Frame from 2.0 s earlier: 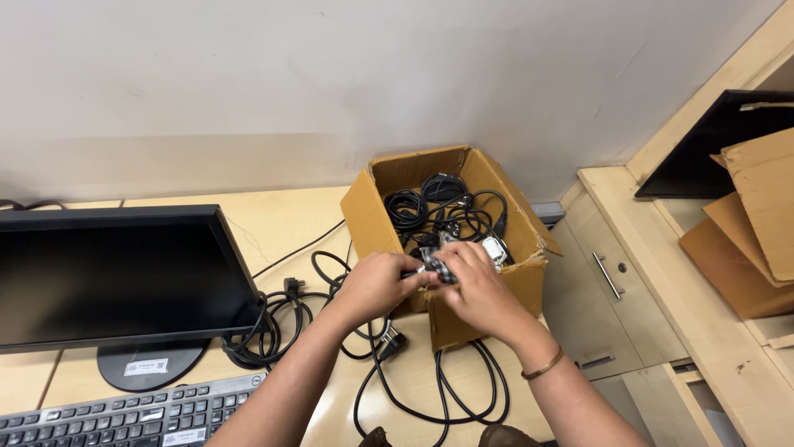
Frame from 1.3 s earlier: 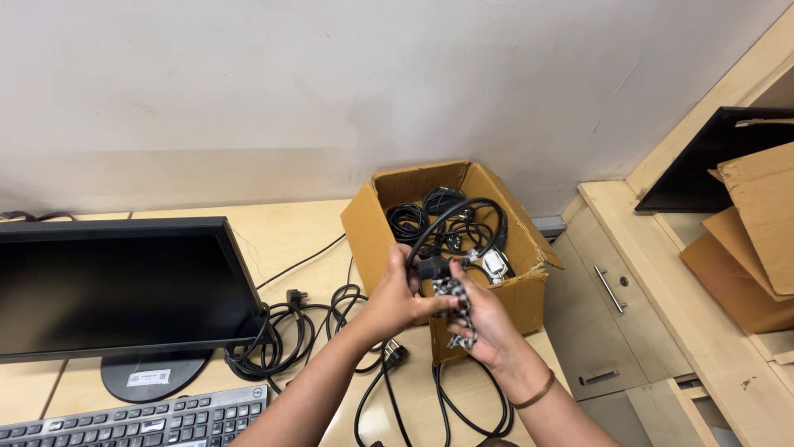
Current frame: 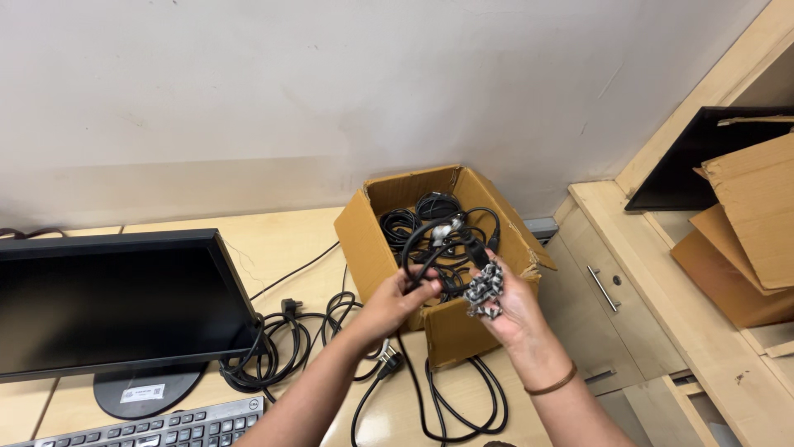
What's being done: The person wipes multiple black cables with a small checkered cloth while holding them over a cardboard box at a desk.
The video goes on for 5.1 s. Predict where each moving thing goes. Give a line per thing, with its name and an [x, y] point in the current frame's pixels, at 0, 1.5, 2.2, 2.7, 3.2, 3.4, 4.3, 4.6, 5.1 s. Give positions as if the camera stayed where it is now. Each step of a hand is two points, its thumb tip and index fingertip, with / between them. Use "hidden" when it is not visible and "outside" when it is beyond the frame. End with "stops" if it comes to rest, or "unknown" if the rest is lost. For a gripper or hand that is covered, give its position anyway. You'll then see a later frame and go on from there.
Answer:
black-and-white checkered cloth: [485, 289] [478, 298] [474, 292] [479, 318] [497, 331] [502, 335] [447, 340] [463, 335] [440, 339]
black power cable with white tag: [434, 255] [448, 259] [482, 251] [415, 276] [431, 335] [443, 314] [421, 269] [417, 268] [421, 277]
left hand: [435, 284]/[438, 279] [424, 305]/[421, 291] [446, 281]/[453, 260] [412, 251]/[404, 254] [452, 336]/[438, 279] [442, 301]/[435, 262] [413, 251]/[420, 272] [387, 223]/[408, 258] [435, 272]/[433, 272]
right hand: [493, 254]/[481, 254] [491, 257]/[486, 270] [500, 268]/[488, 270] [478, 288]/[483, 274] [451, 325]/[457, 287] [469, 302]/[467, 279] [454, 290]/[434, 298] [484, 289]/[469, 282] [440, 334]/[437, 343]

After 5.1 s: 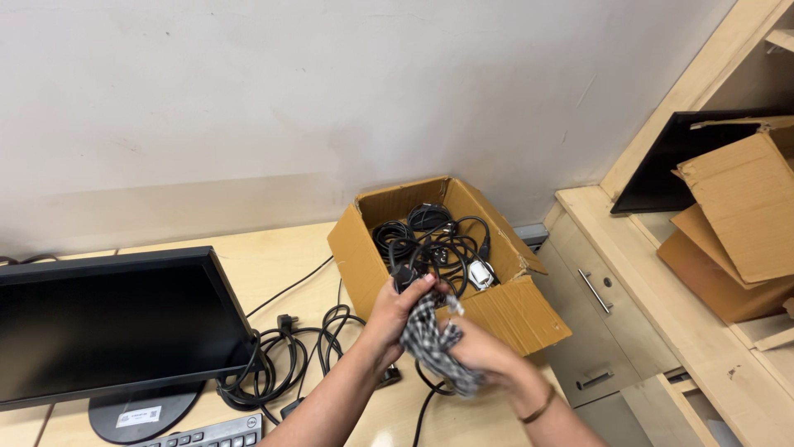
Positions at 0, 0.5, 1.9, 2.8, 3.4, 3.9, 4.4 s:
black-and-white checkered cloth: [437, 344] [456, 310] [451, 354] [438, 365] [433, 394] [510, 276] [466, 369]
black power cable with white tag: [416, 283] [424, 325] [434, 338] [456, 286] [455, 286] [414, 320] [429, 348]
left hand: [429, 278]/[427, 278] [444, 307]/[435, 311] [431, 356]/[424, 334] [446, 290]/[452, 290] [474, 334]/[457, 281] [433, 322]/[430, 314] [436, 282]/[435, 327]
right hand: [437, 339]/[434, 348] [444, 326]/[445, 282] [431, 344]/[429, 317] [461, 296]/[446, 294] [461, 290]/[436, 298] [429, 339]/[437, 264] [421, 336]/[433, 310]

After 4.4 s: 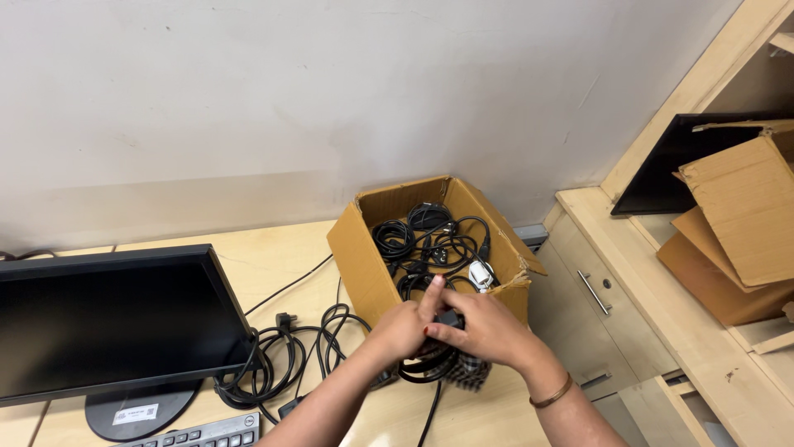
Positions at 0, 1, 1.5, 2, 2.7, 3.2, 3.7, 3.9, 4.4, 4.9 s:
black-and-white checkered cloth: [468, 370] [463, 380] [441, 374] [466, 363] [507, 301] [462, 345] [459, 324] [465, 334] [462, 346] [459, 355]
black power cable with white tag: [431, 348] [458, 320] [431, 300] [419, 327] [554, 238] [482, 267] [406, 287] [408, 353] [418, 339] [451, 303]
left hand: [438, 282]/[437, 327] [379, 268]/[446, 293] [417, 277]/[412, 293] [428, 319]/[425, 316] [453, 310]/[443, 317] [471, 303]/[461, 279] [410, 288]/[405, 279] [427, 360]/[422, 318] [445, 352]/[422, 276] [425, 317]/[437, 280]
right hand: [423, 336]/[435, 310] [502, 270]/[475, 296] [488, 285]/[457, 296] [448, 331]/[434, 315] [581, 246]/[565, 264] [491, 287]/[466, 283] [449, 309]/[481, 266] [430, 360]/[430, 281] [445, 333]/[436, 310] [470, 286]/[469, 283]

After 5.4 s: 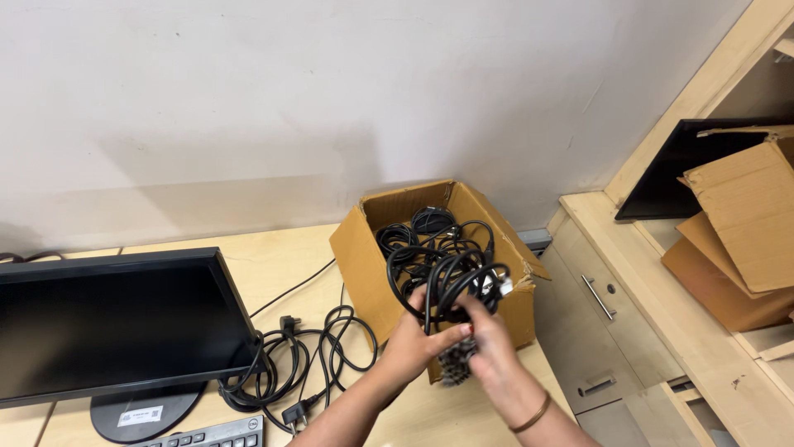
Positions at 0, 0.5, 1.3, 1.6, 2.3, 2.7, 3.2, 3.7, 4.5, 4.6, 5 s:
black-and-white checkered cloth: [457, 360] [437, 388] [451, 369] [445, 348] [459, 365] [425, 401] [413, 446] [380, 432] [474, 310] [504, 295] [528, 284]
black power cable with white tag: [454, 283] [421, 296] [442, 315] [447, 307] [471, 274] [423, 292] [354, 339] [338, 315] [324, 333] stops
black cable: [427, 287] [427, 287] [427, 287] [427, 287] [427, 287] [427, 287] [427, 287] [427, 287] [427, 287] [427, 287] [445, 278]
left hand: [466, 332]/[446, 292] [424, 297]/[421, 300] [448, 332]/[432, 321] [461, 330]/[439, 321] [449, 347]/[443, 290] [416, 310]/[415, 307] [333, 328]/[331, 334] [335, 332]/[329, 336] [459, 288]/[459, 280] [432, 287]/[432, 280] [438, 270]/[434, 265]
right hand: [465, 297]/[458, 300] [435, 316]/[478, 278] [453, 318]/[463, 270] [453, 308]/[463, 289] [478, 284]/[475, 293] [424, 318]/[406, 329] [367, 401]/[369, 407] [347, 368]/[342, 382] [485, 276]/[476, 272] [516, 265]/[509, 263] [533, 250]/[528, 250]

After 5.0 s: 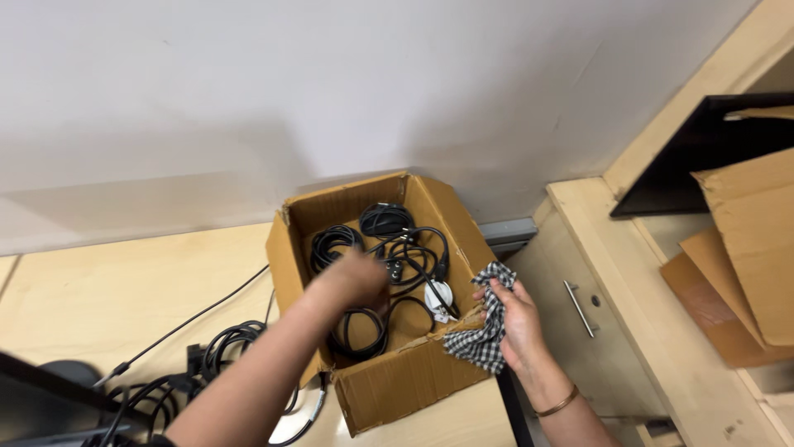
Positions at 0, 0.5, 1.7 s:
black-and-white checkered cloth: [485, 323] [494, 302] outside
black cable: [361, 330] [441, 196] outside
left hand: [377, 296]/[375, 288] [339, 97]/[324, 123] outside/[308, 445]
right hand: [496, 280]/[490, 278] [494, 267]/[496, 262] outside

